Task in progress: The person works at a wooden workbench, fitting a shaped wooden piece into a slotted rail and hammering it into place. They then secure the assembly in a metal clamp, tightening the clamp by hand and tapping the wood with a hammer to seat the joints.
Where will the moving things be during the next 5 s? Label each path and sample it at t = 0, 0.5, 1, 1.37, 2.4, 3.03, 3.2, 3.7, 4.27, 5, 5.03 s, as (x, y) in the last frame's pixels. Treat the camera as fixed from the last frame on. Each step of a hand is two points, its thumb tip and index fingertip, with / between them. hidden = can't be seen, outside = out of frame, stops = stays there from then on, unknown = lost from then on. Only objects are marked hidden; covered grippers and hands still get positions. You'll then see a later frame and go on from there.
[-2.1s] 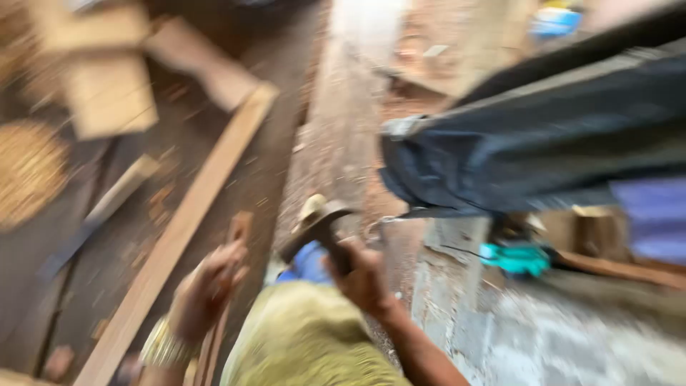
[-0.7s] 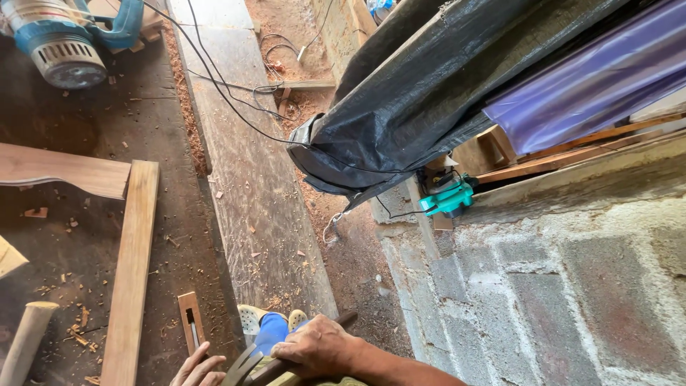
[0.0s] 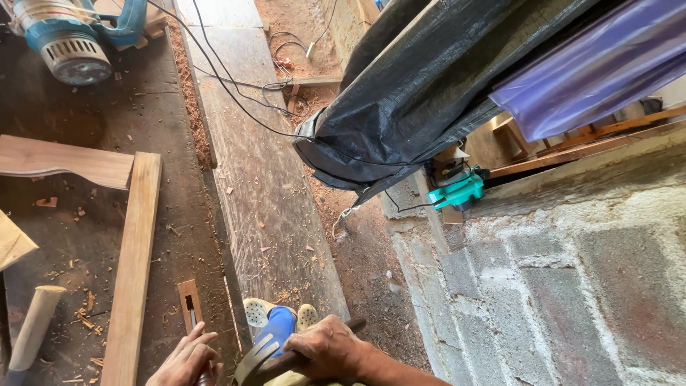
claw hammer: (281, 363) (283, 374) outside outside outside outside (274, 366) outside outside (265, 368) (266, 371)
narrow chisel with red handle: (197, 338) (204, 379) (197, 360) (199, 360) (199, 363) (219, 354) (212, 345) (217, 361) (214, 355) (208, 358) (208, 358)
left hand: (214, 358)/(212, 351) outside/(213, 362) outside/(209, 367) (208, 384)/(211, 362) (213, 385)/(214, 365) (227, 380)/(229, 353) (230, 360)/(227, 349) (231, 369)/(229, 362) (224, 371)/(226, 356) (228, 374)/(224, 364) (227, 371)/(224, 363)
right hand: (290, 361)/(291, 353) (284, 382)/(299, 371) outside outside/(268, 384) outside outside (279, 356)/(286, 355) outside outside/(285, 385) (272, 364)/(278, 359) (272, 368)/(279, 363)

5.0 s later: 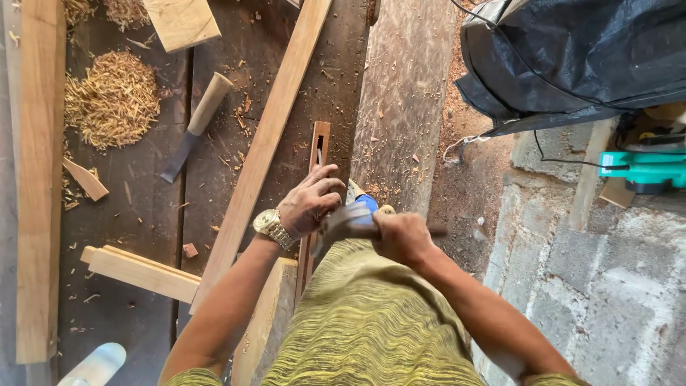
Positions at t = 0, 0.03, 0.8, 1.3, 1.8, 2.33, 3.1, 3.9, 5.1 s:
claw hammer: (367, 229) (367, 232) (364, 228) (365, 248) (358, 223) (350, 254) (362, 255) (427, 196) (416, 180)
narrow chisel with red handle: (324, 195) (324, 195) (309, 142) (316, 204) (314, 194) (315, 197) (319, 195) (312, 137) (336, 76)
left hand: (334, 216)/(336, 207) (334, 214)/(335, 206) (320, 145)/(327, 143) (319, 218)/(324, 208) (319, 214)/(328, 203) (322, 216)/(323, 209) (321, 214)/(327, 207) (342, 135)/(333, 135) (362, 62)/(349, 73)
right hand: (373, 229)/(381, 228) (373, 232)/(380, 231) (367, 227)/(379, 231) (369, 247)/(380, 248) (363, 222)/(371, 224) (356, 241)/(364, 241) (363, 240)/(371, 242) (407, 227)/(428, 221) (414, 205)/(423, 200)

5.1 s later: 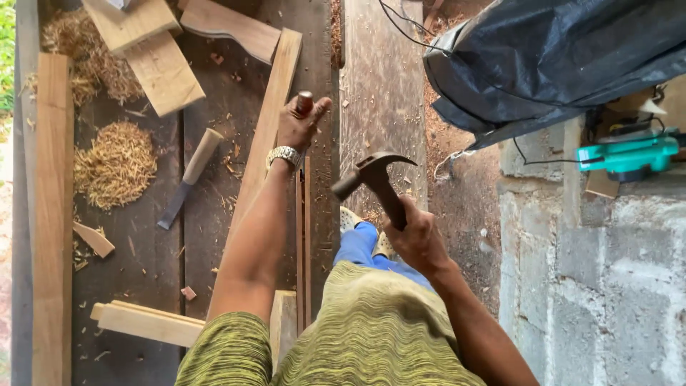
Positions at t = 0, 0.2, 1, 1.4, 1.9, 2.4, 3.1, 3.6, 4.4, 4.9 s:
claw hammer: (385, 193) (400, 191) (387, 205) (391, 253) (370, 230) (358, 199) (411, 195) (406, 183) (418, 179) (412, 178)
narrow chisel with red handle: (303, 113) (308, 123) (299, 160) (313, 197) (315, 175) (313, 211) (302, 126) (286, 129) (296, 129) (307, 127)
left hand: (324, 98)/(315, 109) (340, 86)/(328, 96) (333, 164)/(317, 166) (339, 198)/(319, 196) (330, 178)/(322, 178) (337, 206)/(330, 202) (324, 105)/(313, 113) (277, 77)/(281, 80) (274, 81)/(286, 96) (315, 104)/(303, 117)
right hand: (388, 216)/(394, 210) (398, 215)/(405, 209) (382, 222)/(393, 215) (362, 248)/(367, 232) (352, 226)/(362, 227) (373, 221)/(377, 214) (404, 215)/(410, 204) (400, 203)/(404, 194) (407, 197)/(410, 191) (400, 198)/(403, 191)

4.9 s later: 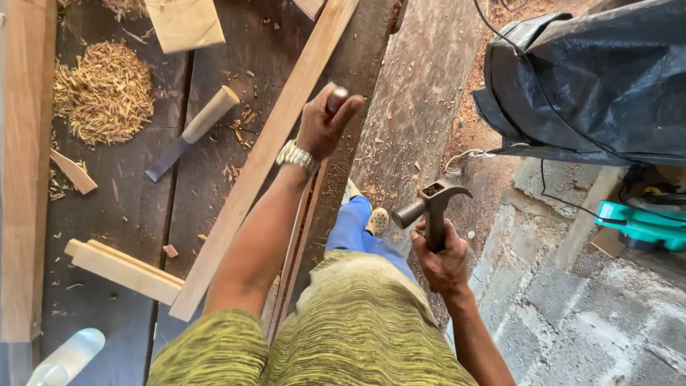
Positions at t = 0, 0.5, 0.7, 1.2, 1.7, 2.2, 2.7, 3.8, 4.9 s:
claw hammer: (435, 219) (451, 216) (448, 218) (448, 232) (457, 197) (416, 176) (386, 67) outside hidden
narrow chisel with red handle: (334, 105) (340, 114) (345, 127) (345, 114) (294, 95) (228, 141) (239, 169) stops
curved wooden piece with tenons: (310, 6) (310, 6) (310, 6) (310, 6) (310, 6) (310, 6) (310, 6) (310, 6) outside
left hand: (356, 109)/(337, 116) (370, 119)/(350, 125) (376, 137)/(349, 137) (370, 112)/(351, 119) (274, 102)/(271, 100) (177, 184)/(183, 164) outside/(370, 354) (341, 211)/(340, 210) (322, 233)/(338, 264)
right hand: (415, 235)/(421, 228) (426, 228)/(435, 222) (424, 233)/(433, 225) (428, 240)/(436, 228) (436, 199)/(442, 193) (408, 182)/(414, 173) (394, 72)/(397, 61) outside outside

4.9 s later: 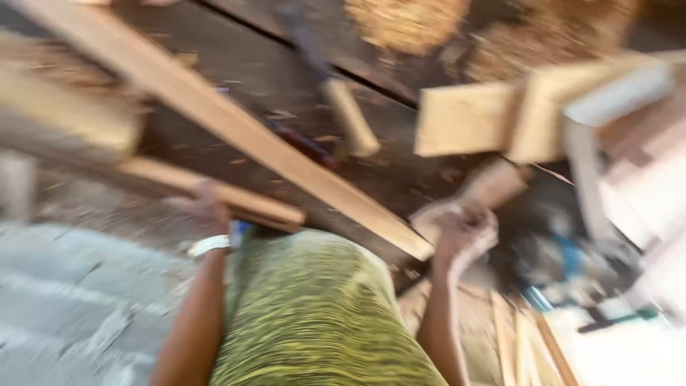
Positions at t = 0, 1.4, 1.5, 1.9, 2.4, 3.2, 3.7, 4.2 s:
curved wooden piece with tenons: (477, 195) (458, 210) (460, 217) (456, 230) (467, 235) (437, 266) (435, 255) (535, 269)
long wooden rail with attached crosspiece: (230, 123) (230, 123) (230, 123) (230, 123) (230, 123) (207, 151) (197, 156) (200, 129)
left hand: (199, 187)/(158, 205) (196, 177)/(162, 194) (197, 175)/(162, 194) (202, 177)/(164, 186) (176, 188)/(193, 207) (148, 144)/(128, 109) (116, 146)/(107, 105) (122, 139)/(118, 97)
right hand: (455, 208)/(482, 207) (459, 191)/(485, 199) (458, 196)/(487, 205) (454, 204)/(500, 203) (467, 207)/(511, 201) (451, 227)/(479, 215) (458, 222)/(483, 208) (559, 244)/(593, 239)

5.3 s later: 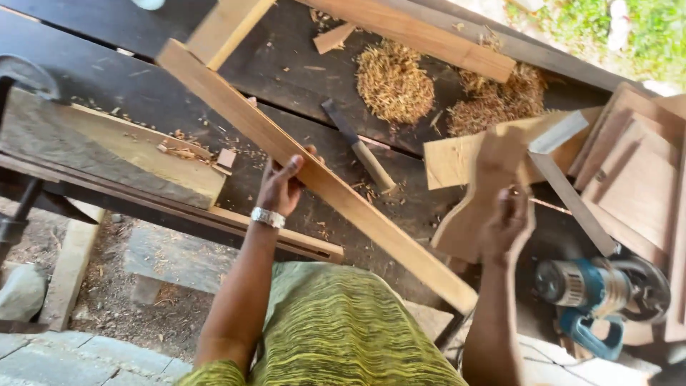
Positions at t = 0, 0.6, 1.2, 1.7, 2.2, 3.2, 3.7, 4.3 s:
curved wooden piece with tenons: (482, 195) (422, 276) (354, 310) (321, 310) (315, 301) (323, 290) (326, 284) (327, 283)
long wooden rail with attached crosspiece: (317, 178) (311, 149) stops
left hand: (300, 158)/(296, 142) (291, 139)/(287, 153) (315, 271)/(324, 274) (317, 257)/(321, 267) (317, 249)/(320, 266) (322, 237)/(325, 259) (293, 235)/(303, 225) (303, 241)/(320, 227)
right hand: (507, 190)/(516, 174) (430, 255)/(417, 241) (360, 295)/(354, 278) (335, 297)/(338, 286) (329, 282)/(333, 274) (337, 261)/(336, 260) (339, 246)/(335, 251) (341, 246)/(333, 252)

